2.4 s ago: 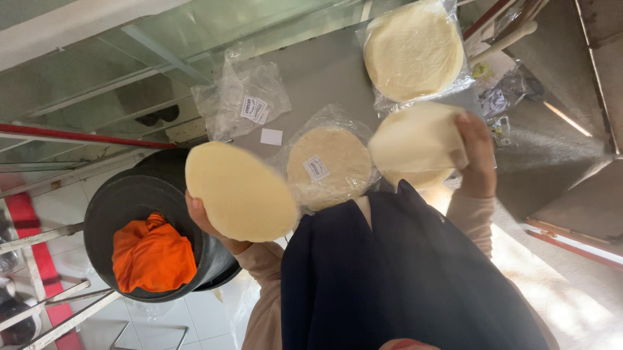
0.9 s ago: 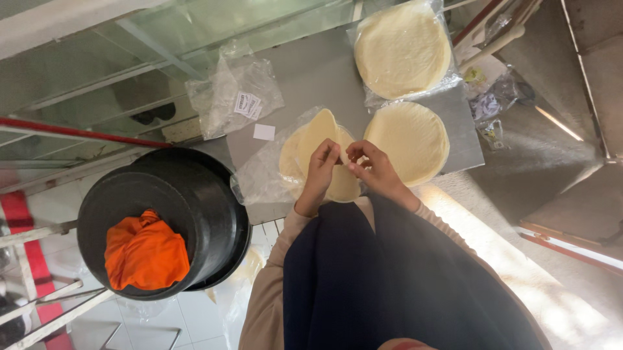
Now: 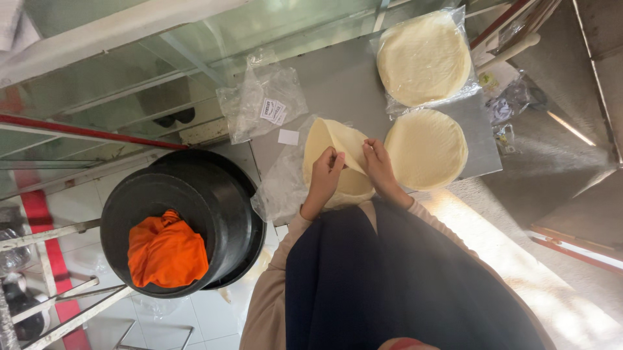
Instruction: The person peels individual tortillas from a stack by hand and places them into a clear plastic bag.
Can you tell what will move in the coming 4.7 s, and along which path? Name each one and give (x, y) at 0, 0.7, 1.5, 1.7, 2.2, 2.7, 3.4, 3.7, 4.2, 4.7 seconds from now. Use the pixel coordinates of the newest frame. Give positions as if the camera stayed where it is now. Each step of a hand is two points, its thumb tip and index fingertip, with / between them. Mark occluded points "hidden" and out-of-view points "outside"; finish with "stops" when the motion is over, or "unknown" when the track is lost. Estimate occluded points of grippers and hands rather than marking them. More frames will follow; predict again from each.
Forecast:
small stack of tortillas: (322, 156) (328, 150) (254, 171) (200, 200) (259, 162) (308, 146) (331, 126) (326, 129) (341, 134) (351, 150)
thin round tortilla: (350, 149) (356, 148) (320, 145) (316, 148) (377, 139) (420, 145) (425, 147) stops
thin round tortilla: hidden hidden hidden hidden hidden hidden hidden hidden (348, 138) (363, 149)
left hand: (341, 154)/(339, 164) (309, 151)/(317, 147) (213, 186)/(220, 168) (187, 227)/(168, 203) (231, 176)/(234, 156) (293, 144)/(298, 142) (347, 150)/(344, 146) (344, 154)/(341, 150) (346, 157)/(339, 149) (344, 161)/(347, 151)
right hand: (366, 144)/(363, 144) (371, 130)/(375, 132) (349, 139)/(356, 140) (340, 139)/(346, 139) (411, 128)/(405, 128) (449, 142)/(452, 137) (355, 155)/(353, 149) (356, 153)/(354, 148) (357, 138)/(352, 135) (370, 131)/(373, 128)

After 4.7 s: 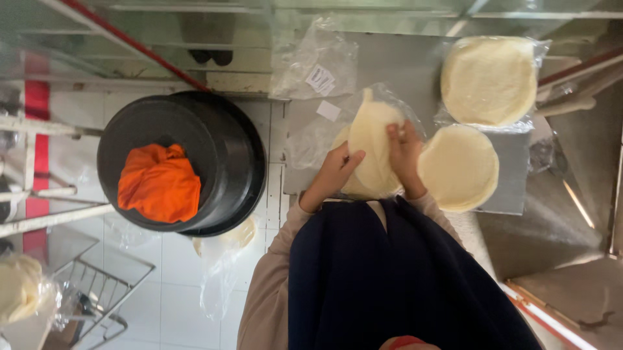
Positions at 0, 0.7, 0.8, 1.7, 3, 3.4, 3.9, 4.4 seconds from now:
small stack of tortillas: (368, 144) (265, 158) (267, 157) (343, 143) (349, 131) (351, 131) (354, 129) (348, 131)
thin round tortilla: (384, 144) (427, 132) (419, 119) (446, 147) stops
left hand: (360, 153)/(364, 144) (259, 158)/(263, 149) (257, 161)/(261, 151) (339, 146)/(341, 134) (358, 156)/(357, 155) (361, 158)/(361, 155) (353, 153)/(354, 154) (360, 154)/(355, 154)
right hand: (390, 127)/(392, 125) (445, 105)/(437, 106) (435, 104)/(427, 102) (476, 149)/(487, 145) (367, 159)/(364, 155) (367, 157)/(367, 152) (373, 152)/(372, 152) (368, 154)/(367, 153)

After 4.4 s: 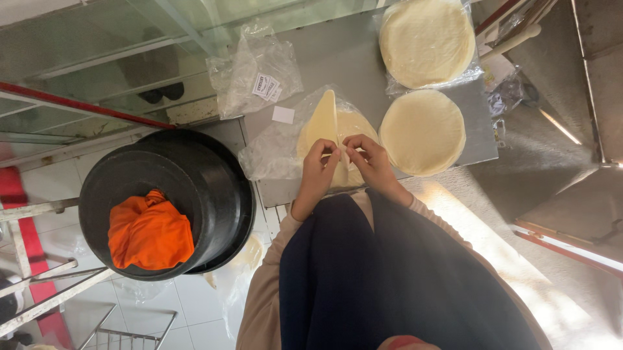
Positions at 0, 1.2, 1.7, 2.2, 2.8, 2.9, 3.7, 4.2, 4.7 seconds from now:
small stack of tortillas: (326, 128) (319, 140) (318, 135) (331, 144) (342, 142) (344, 140) (320, 146) (322, 143) (325, 139)
thin round tortilla: hidden hidden hidden hidden (312, 144) (307, 141) (239, 159) (314, 142) (339, 131)
left hand: (340, 150)/(336, 150) (330, 146)/(325, 151) (339, 149)/(333, 151) (334, 146)/(330, 146) (298, 140)/(308, 143) (286, 139)/(298, 140) (250, 145)/(262, 133) (299, 133)/(301, 127) (341, 149)/(337, 138)
right hand: (349, 149)/(347, 149) (361, 133)/(357, 139) (350, 140)/(350, 146) (347, 141)/(356, 151) (361, 124)/(362, 135) (364, 120)/(364, 131) (352, 130)/(359, 123) (342, 140)/(336, 137) (342, 140)/(340, 142)

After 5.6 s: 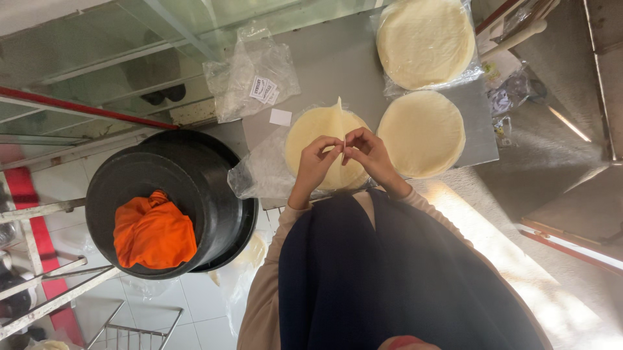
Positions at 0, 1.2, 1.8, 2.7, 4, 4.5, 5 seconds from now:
thin round tortilla: (340, 134) (334, 136) (342, 147) (346, 128) (348, 145) (345, 149) (343, 149)
left hand: (339, 149)/(341, 144) (328, 154)/(334, 145) (322, 131)/(320, 126) (343, 151)/(345, 147) (343, 146)/(345, 148) (337, 140)/(342, 142) (336, 146)/(339, 146)
right hand: (347, 148)/(348, 143) (352, 150)/(356, 122) (358, 141)/(359, 136) (357, 137)/(357, 142) (358, 146)/(362, 133) (352, 154)/(353, 142) (350, 157)/(348, 149)

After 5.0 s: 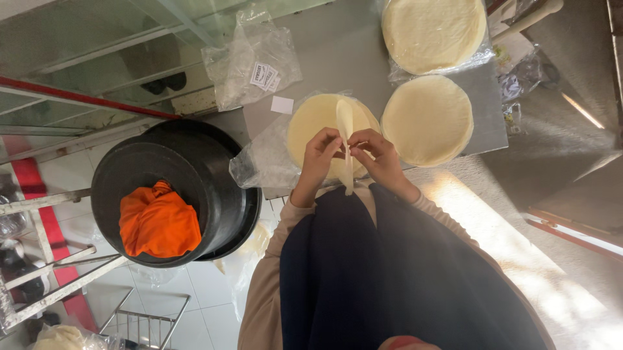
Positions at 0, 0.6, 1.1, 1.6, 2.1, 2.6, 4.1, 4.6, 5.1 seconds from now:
thin round tortilla: (346, 142) (351, 152) (350, 152) (349, 159) (338, 147) (356, 131) (379, 142) (365, 146) (339, 122)
left hand: (339, 138)/(342, 138) (343, 140)/(346, 140) (342, 138)/(345, 142) (346, 144)/(349, 143) (303, 136)/(308, 137) (306, 129)/(314, 132) (367, 142)/(366, 140) (357, 131)/(357, 142) (340, 120)/(340, 130)
right hand: (353, 150)/(351, 141) (354, 151)/(354, 144) (352, 156)/(352, 147) (357, 147)/(356, 136) (372, 128)/(364, 126) (397, 119)/(394, 116) (392, 141)/(386, 141) (375, 129)/(365, 131) (356, 110)/(352, 121)

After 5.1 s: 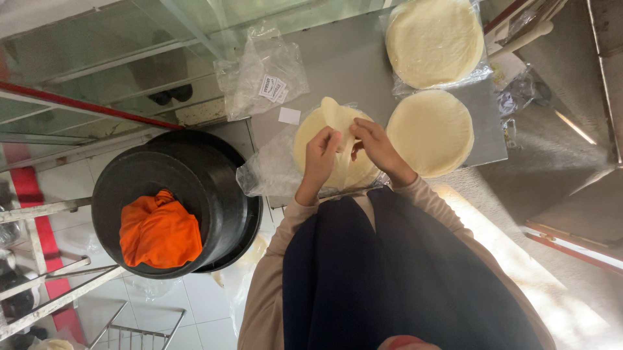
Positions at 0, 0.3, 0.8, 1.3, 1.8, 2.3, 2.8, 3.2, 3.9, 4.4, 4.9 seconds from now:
thin round tortilla: (338, 136) (336, 131) (336, 146) (325, 109) (336, 144) (313, 116) (295, 136) (268, 147) (284, 143) (287, 148) (293, 148)
thin round tortilla: hidden hidden hidden (353, 106) (347, 142) (358, 112) (364, 115) (415, 126) (429, 130) (422, 131) (419, 136)
left hand: (338, 134)/(338, 144) (334, 134)/(328, 130) (339, 133)/(334, 140) (300, 125)/(305, 127) (331, 127)/(334, 126) (293, 126)/(297, 120) (252, 129)/(268, 119) (233, 135)/(248, 124) (271, 135)/(272, 126) (276, 136)/(277, 127) (284, 136)/(285, 128)
right hand: (354, 125)/(350, 135) (354, 128)/(351, 130) (349, 124)/(351, 131) (380, 106)/(369, 116) (348, 126)/(346, 117) (376, 104)/(372, 100) (396, 107)/(390, 106) (450, 114)/(448, 110) (400, 142)/(399, 135) (458, 121)/(455, 118) (452, 119)/(456, 116)

